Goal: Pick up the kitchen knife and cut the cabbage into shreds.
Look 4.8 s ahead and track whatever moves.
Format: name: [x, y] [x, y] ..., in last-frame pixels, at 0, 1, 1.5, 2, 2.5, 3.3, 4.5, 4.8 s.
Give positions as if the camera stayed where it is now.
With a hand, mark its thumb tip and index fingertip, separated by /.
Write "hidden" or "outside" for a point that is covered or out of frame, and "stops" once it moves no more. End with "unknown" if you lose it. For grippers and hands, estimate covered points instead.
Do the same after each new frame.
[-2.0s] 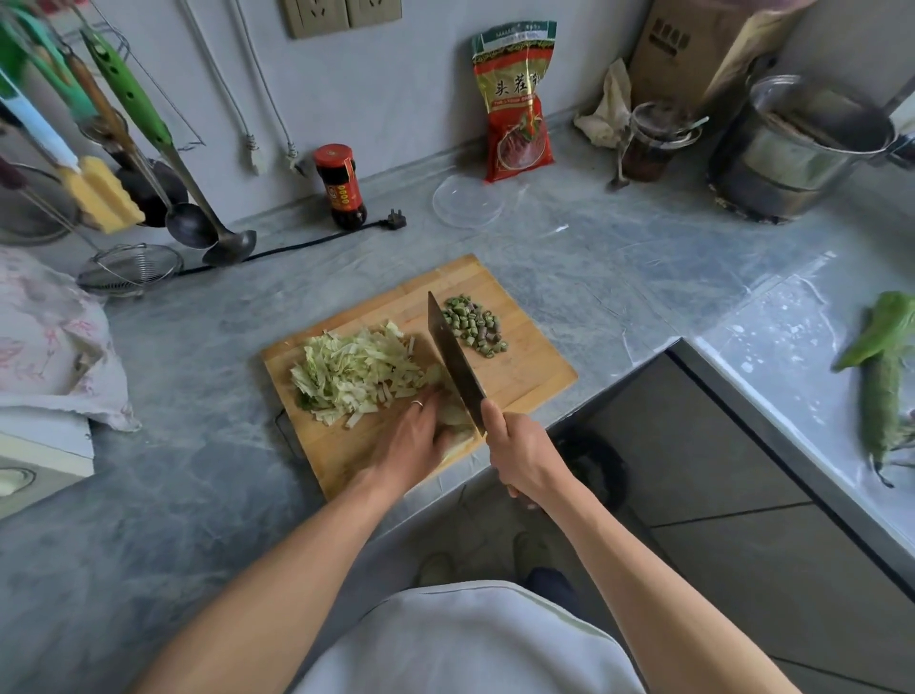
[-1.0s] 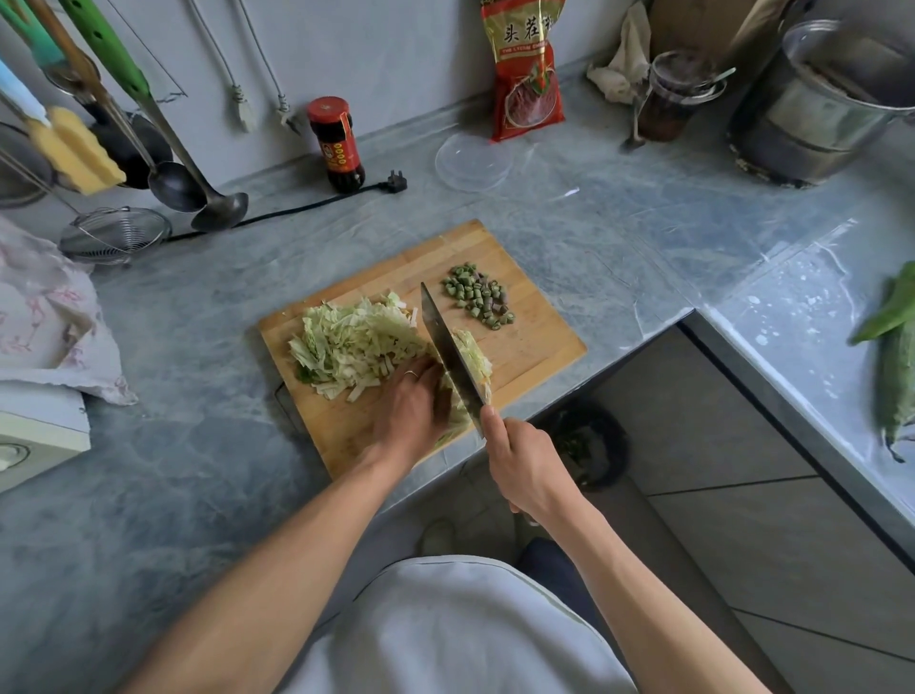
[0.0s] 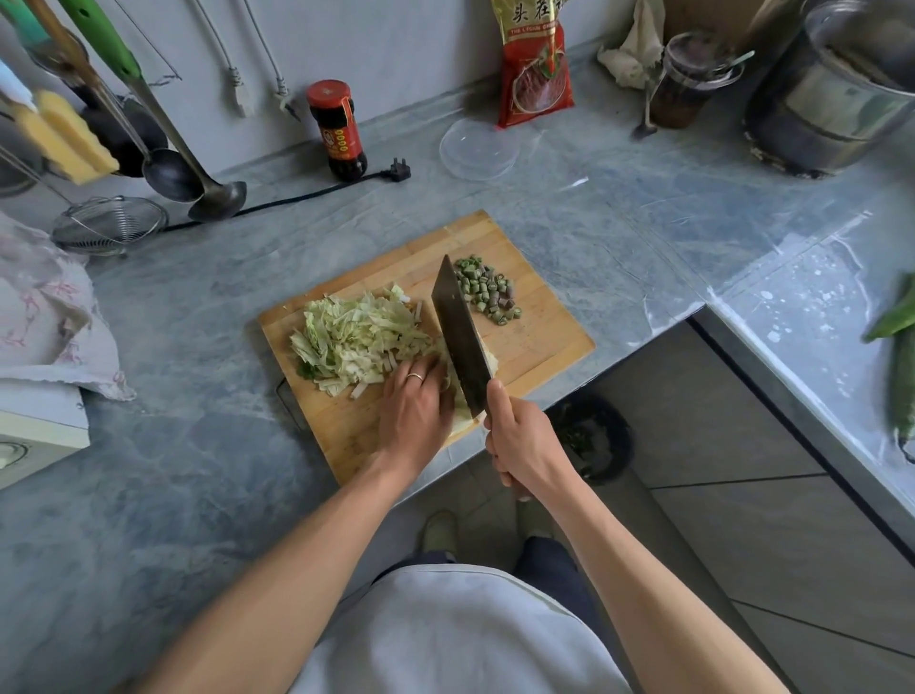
steel kitchen cleaver: [462, 339] [451, 359] [451, 360] [447, 357] [450, 346] [449, 340] [480, 359] [500, 350]
left hand: [444, 389]/[440, 369] [440, 399]/[436, 380] [439, 395]/[436, 384] [438, 396]/[435, 384] [436, 401]/[436, 388] [438, 401]/[438, 388] [455, 398]/[428, 376] [458, 392]/[452, 365]
right hand: [491, 376]/[486, 438] [481, 409]/[490, 469] [475, 413]/[486, 476] [472, 414]/[483, 473] [475, 388]/[475, 448] [478, 378]/[481, 438] [510, 408]/[512, 473] [536, 399]/[533, 459]

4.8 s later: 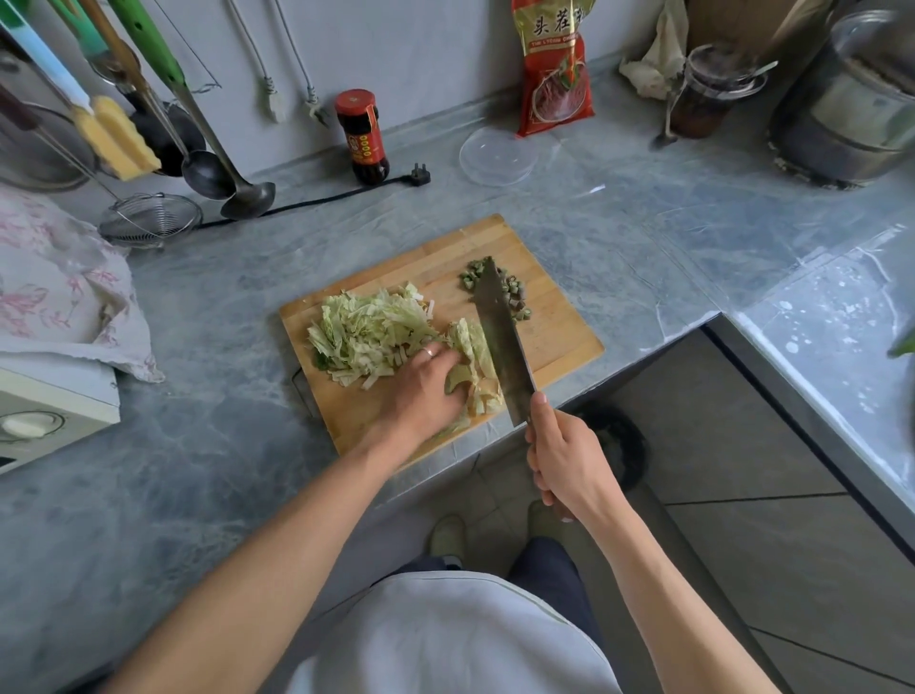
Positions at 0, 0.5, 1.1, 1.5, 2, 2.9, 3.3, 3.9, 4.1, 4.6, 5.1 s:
steel kitchen cleaver: [505, 343] [555, 334] [551, 332] [537, 324] [479, 310] [555, 330] [552, 328] [557, 324] [552, 322] [543, 310] [534, 307]
leafy cabbage piece: [460, 379] [439, 401] stops
handful of cabbage shreds: [473, 358] [481, 351] [489, 344] [478, 327] [389, 306] stops
right hand: [537, 392]/[533, 452] [579, 389]/[570, 447] [574, 384]/[562, 440] [559, 377]/[552, 435] [509, 360]/[505, 418] [581, 384]/[573, 441] [577, 381]/[572, 436] [583, 377]/[575, 433] [579, 376]/[570, 430] [571, 363]/[564, 420] [563, 357]/[558, 415]

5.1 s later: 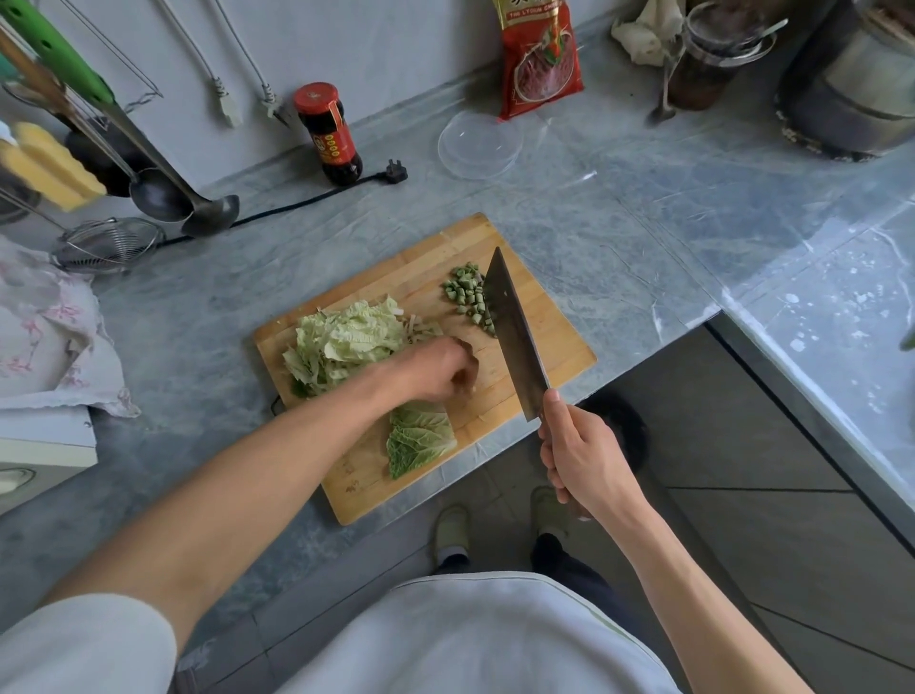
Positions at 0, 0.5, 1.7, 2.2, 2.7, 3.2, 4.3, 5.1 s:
steel kitchen cleaver: [515, 333] [504, 329] [501, 327] [503, 332] [486, 356] [500, 359] [513, 355] [502, 350]
leafy cabbage piece: [417, 435] [417, 435] [417, 435] [417, 435] [425, 429] [450, 408] [481, 428] [474, 379]
left hand: [458, 381]/[470, 386] [448, 367]/[475, 360] [402, 354]/[427, 353] [395, 365]/[415, 353] [437, 463]/[426, 437] [451, 427]/[448, 419] [454, 392]/[450, 385] [469, 420]/[475, 413]
right hand: [547, 389]/[544, 449] [534, 387]/[536, 439] [531, 389]/[556, 417] [527, 397]/[543, 422] [512, 422]/[540, 445] [540, 422]/[570, 448] [554, 414]/[573, 460] [554, 405]/[568, 448]

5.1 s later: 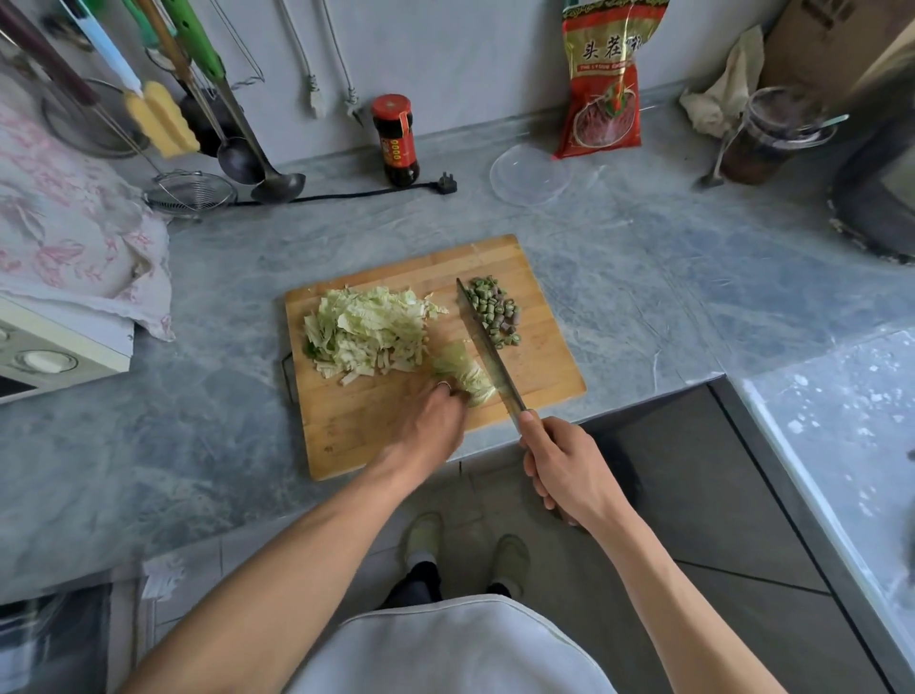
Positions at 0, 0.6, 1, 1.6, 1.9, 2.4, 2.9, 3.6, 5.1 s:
steel kitchen cleaver: [489, 351] [495, 361] [473, 366] [465, 359] [461, 350] [461, 368] [454, 368] [474, 352] [450, 371]
leafy cabbage piece: [462, 375] [468, 389] [461, 392] [459, 393] [460, 390] [458, 395] [461, 399] [460, 392] [458, 405]
left hand: [452, 416]/[459, 411] [464, 401]/[455, 361] [464, 413]/[447, 380] [468, 411]/[449, 366] [466, 410]/[447, 365] [461, 413]/[442, 374] [462, 414]/[443, 370] [460, 413]/[442, 371] [458, 418]/[435, 371]
right hand: [522, 410]/[529, 456] [525, 421]/[531, 469] [507, 418]/[519, 470] [494, 417]/[497, 455] [492, 404]/[483, 438] [501, 423]/[504, 464] [486, 430]/[490, 471] [502, 409]/[500, 460] [471, 431]/[480, 479]

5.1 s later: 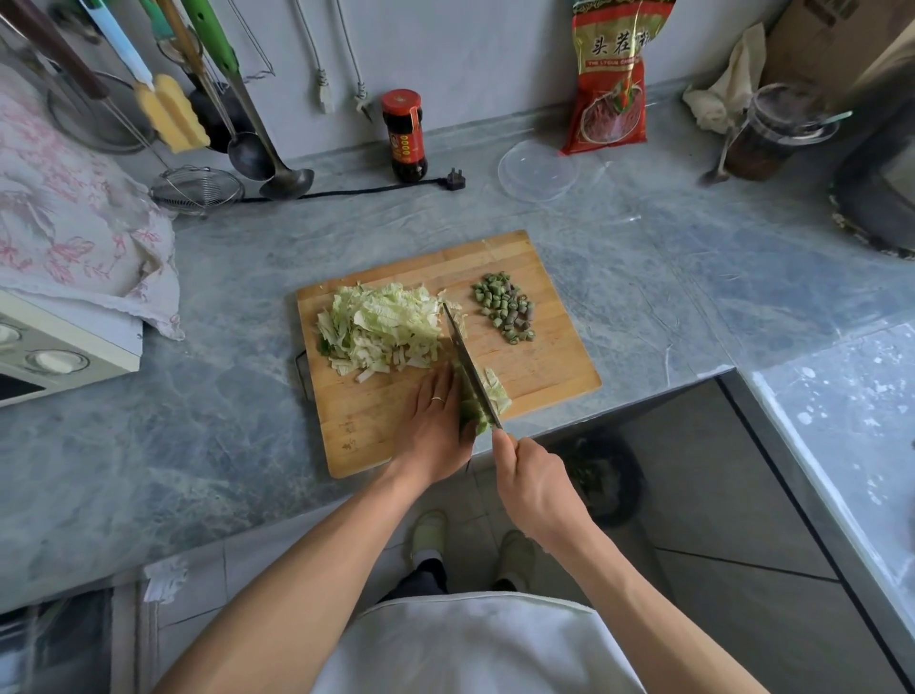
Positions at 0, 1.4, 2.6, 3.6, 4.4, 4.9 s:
steel kitchen cleaver: [472, 366] [468, 372] [466, 354] [467, 360] [454, 356] [456, 357]
left hand: [475, 413]/[450, 367] [460, 420]/[456, 384] [456, 423]/[455, 385] [453, 417]/[448, 393] [459, 419]/[449, 380] [458, 420]/[449, 381]
right hand: [495, 425]/[504, 473] [492, 432]/[503, 484] [487, 404]/[486, 455] [487, 411]/[489, 467] [471, 424]/[468, 461] [467, 416]/[468, 466]

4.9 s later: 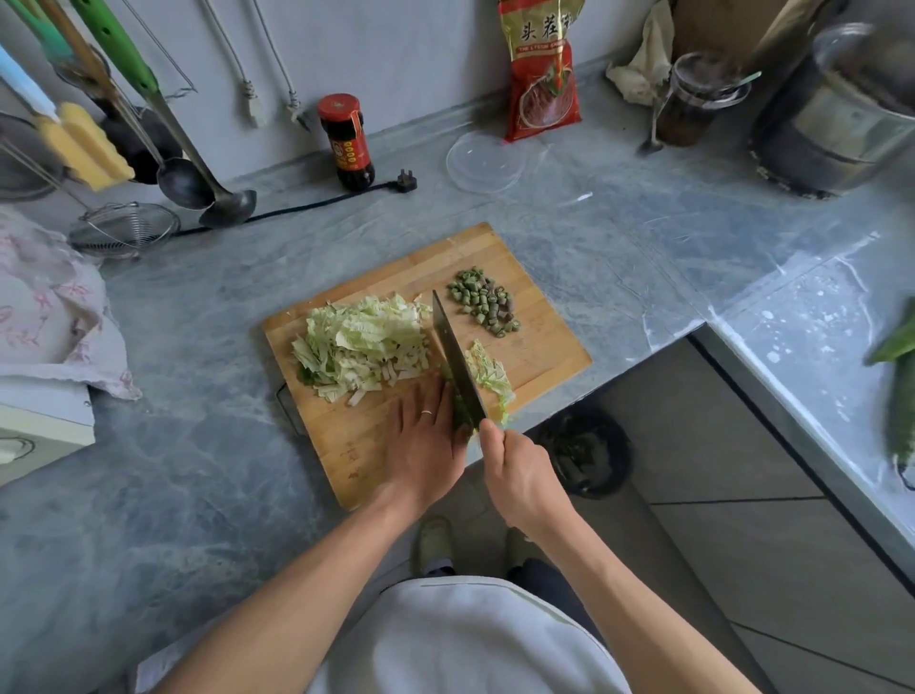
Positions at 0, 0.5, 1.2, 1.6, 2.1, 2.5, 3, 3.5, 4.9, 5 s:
steel kitchen cleaver: [457, 361] [475, 356] [460, 369] [454, 362] [456, 368] [457, 358] [491, 355] [465, 368] [476, 328] [480, 330]
left hand: [464, 424]/[445, 386] [448, 418]/[445, 379] [460, 425]/[452, 385] [464, 423]/[453, 379] [464, 421]/[451, 378] [459, 422]/[452, 380] [446, 417]/[446, 392] [458, 429]/[464, 407] [442, 430]/[451, 420] [442, 428]/[446, 420]
right hand: [481, 418]/[491, 469] [505, 408]/[508, 462] [484, 428]/[488, 480] [476, 414]/[479, 465] [478, 425]/[486, 476] [484, 407]/[483, 460] [524, 409]/[526, 461] [493, 421]/[490, 474] [503, 396]/[498, 441] [499, 399]/[499, 443]

